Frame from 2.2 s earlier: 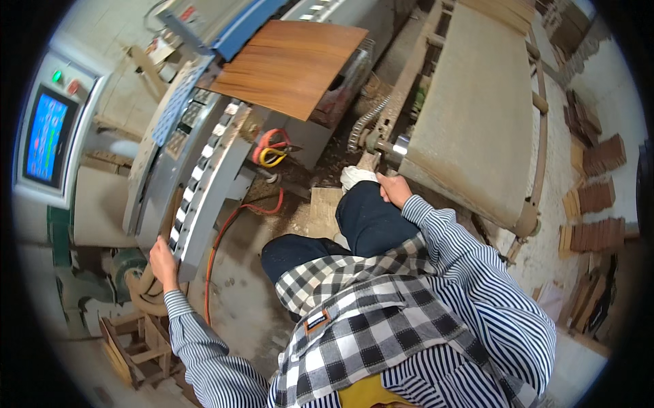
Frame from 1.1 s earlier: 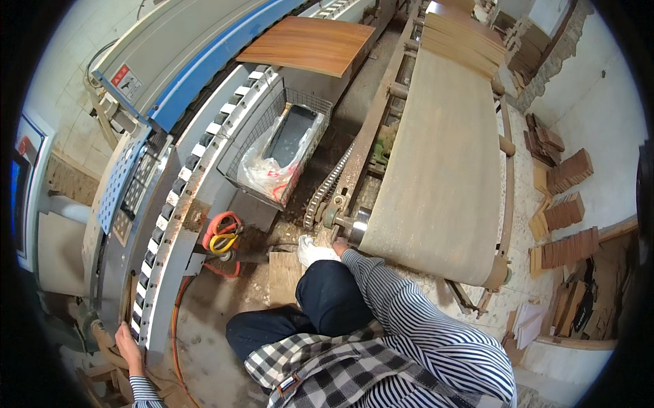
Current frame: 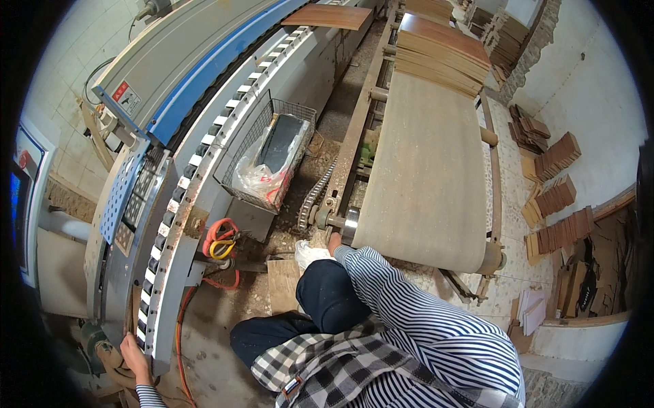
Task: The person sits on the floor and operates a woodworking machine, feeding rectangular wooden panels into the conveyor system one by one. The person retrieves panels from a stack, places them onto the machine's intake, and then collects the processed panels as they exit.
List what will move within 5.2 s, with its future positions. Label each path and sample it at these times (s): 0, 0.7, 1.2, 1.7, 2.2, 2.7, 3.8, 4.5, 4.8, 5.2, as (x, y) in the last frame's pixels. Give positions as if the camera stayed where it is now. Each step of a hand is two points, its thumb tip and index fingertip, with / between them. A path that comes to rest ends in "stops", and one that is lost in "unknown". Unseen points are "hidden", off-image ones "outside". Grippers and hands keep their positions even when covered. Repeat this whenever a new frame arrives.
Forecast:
brown wood-grain panel: (443, 36) (443, 36) (443, 36) (443, 36) (443, 36) (443, 36) (443, 36) (443, 36) (474, 183) (474, 186)
left hand: (127, 332)/(135, 345) (128, 333)/(134, 346) (127, 333)/(135, 345) (127, 332)/(134, 346) (126, 333)/(132, 345) (126, 334)/(133, 346) (124, 333)/(131, 343) (123, 325)/(127, 328) stops
right hand: (327, 251)/(327, 246) (331, 249)/(331, 243) (331, 249)/(332, 243) (332, 249)/(333, 243) (332, 250)/(333, 245) (336, 248)/(338, 246) (331, 247)/(337, 243) (510, 245)/(519, 228) (515, 237)/(519, 223) (479, 244)/(460, 247)

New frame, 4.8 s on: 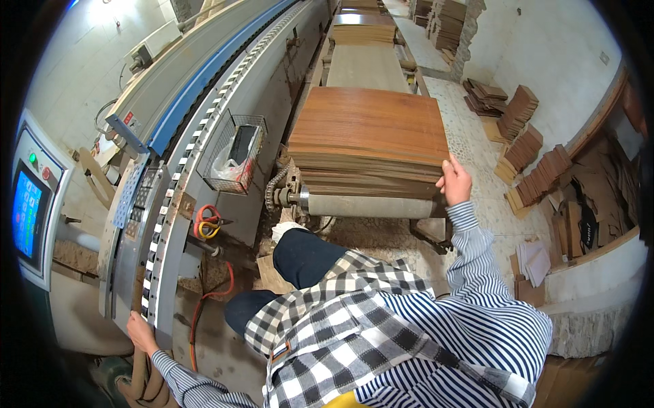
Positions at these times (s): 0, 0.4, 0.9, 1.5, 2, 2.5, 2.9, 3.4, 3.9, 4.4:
brown wood-grain panel: (371, 122) (359, 118) (330, 135) (168, 247) (139, 263) (161, 199) (213, 96) stops
brown wood-grain panel: hidden (355, 133) (355, 133) (355, 133) (355, 133) (355, 133) (355, 133) (366, 127) (341, 142) (328, 141)
right hand: (445, 164)/(448, 153) (404, 173)/(393, 183) (379, 180)/(370, 179) (236, 274)/(229, 273) (200, 304)/(200, 311) (214, 221)/(217, 233) (270, 193)/(265, 191) (440, 164)/(446, 157) (390, 200)/(391, 195) (361, 198)/(354, 192)

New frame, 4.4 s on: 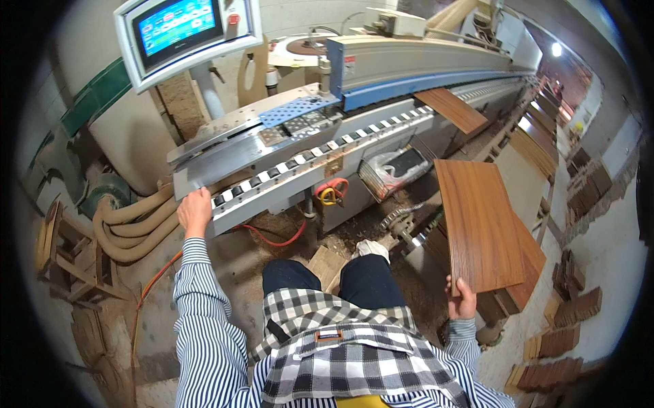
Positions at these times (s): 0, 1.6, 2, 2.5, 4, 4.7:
brown wood-grain panel: (480, 224) (302, 171) (334, 159) (510, 94) stops
brown wood-grain panel: (528, 260) (528, 260) (528, 260) (528, 260) (496, 228) (324, 179)
right hand: (461, 281)/(458, 272) (296, 238)/(291, 246) (335, 214)/(329, 224) (396, 197)/(387, 199) (474, 283)/(469, 276) (343, 243)/(333, 241)

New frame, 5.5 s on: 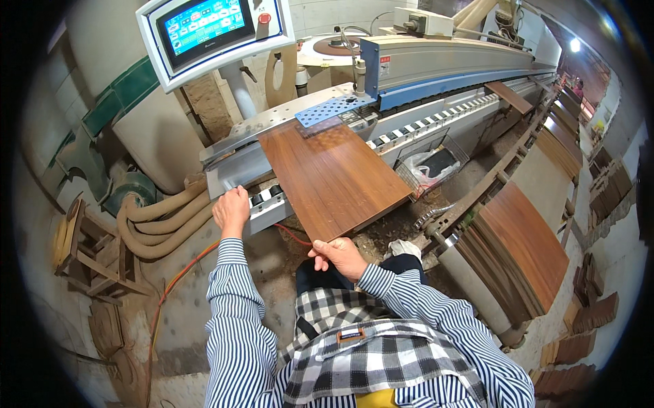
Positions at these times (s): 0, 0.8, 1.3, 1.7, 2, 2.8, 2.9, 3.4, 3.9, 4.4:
brown wood-grain panel: (332, 175) (392, 149) (540, 94) stops
brown wood-grain panel: (527, 240) (527, 240) (527, 240) (526, 241) (522, 235) (483, 223) (456, 211) (339, 185) (322, 180) (353, 166)
right hand: (317, 242)/(311, 257) (393, 198)/(386, 211) (487, 262)/(496, 251) (547, 302)/(551, 303) (530, 304)/(531, 302) (481, 289)/(486, 271) (471, 284)/(475, 264) (350, 244)/(342, 237) (322, 245)/(315, 248) (357, 223)/(353, 232)

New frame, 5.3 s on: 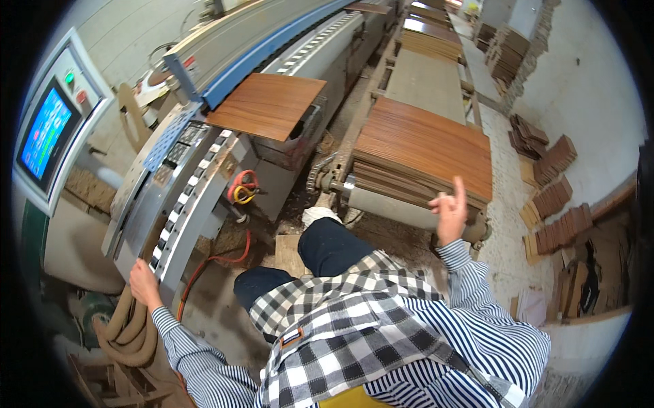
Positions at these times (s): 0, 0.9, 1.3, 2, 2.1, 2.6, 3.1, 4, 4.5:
brown wood-grain panel: (427, 145) (413, 144) (412, 144) (201, 199) (174, 217) (132, 238) (134, 221) (202, 42) (202, 42)
right hand: (442, 194)/(456, 178) (443, 201)/(439, 201) (437, 194)/(435, 184) (288, 227)/(280, 212) (258, 242)/(250, 230) (222, 269)/(221, 273) (236, 240)/(236, 248) (398, 188)/(401, 171) (484, 195)/(487, 193)

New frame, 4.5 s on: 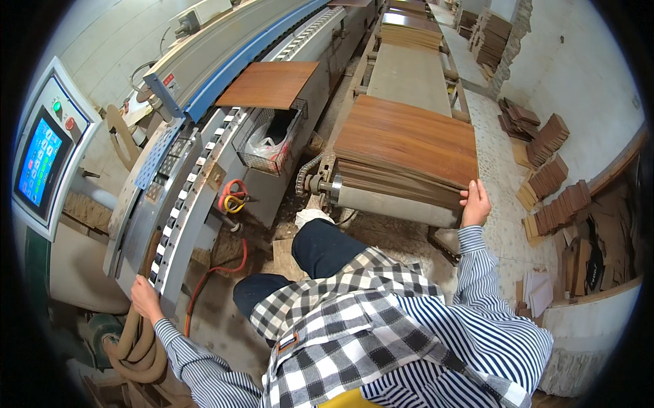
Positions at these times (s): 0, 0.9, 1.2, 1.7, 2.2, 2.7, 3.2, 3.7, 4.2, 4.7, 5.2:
brown wood-grain panel: (411, 138) (364, 154) (268, 176) (144, 246) (139, 248) (155, 216) (201, 155) (249, 68) stops
brown wood-grain panel: hidden (391, 149) (391, 149) (391, 149) (391, 149) (391, 149) (391, 149) (405, 138) (398, 144) (395, 146) (253, 186)
right hand: (473, 183)/(476, 180) (396, 214)/(389, 197) (347, 228)/(333, 210) (225, 274)/(217, 273) (216, 285)/(211, 283) (227, 242)/(226, 248) (267, 174)/(265, 185) (465, 189)/(473, 180) (440, 198)/(440, 199) (411, 197)/(408, 185) (354, 224)/(342, 200)

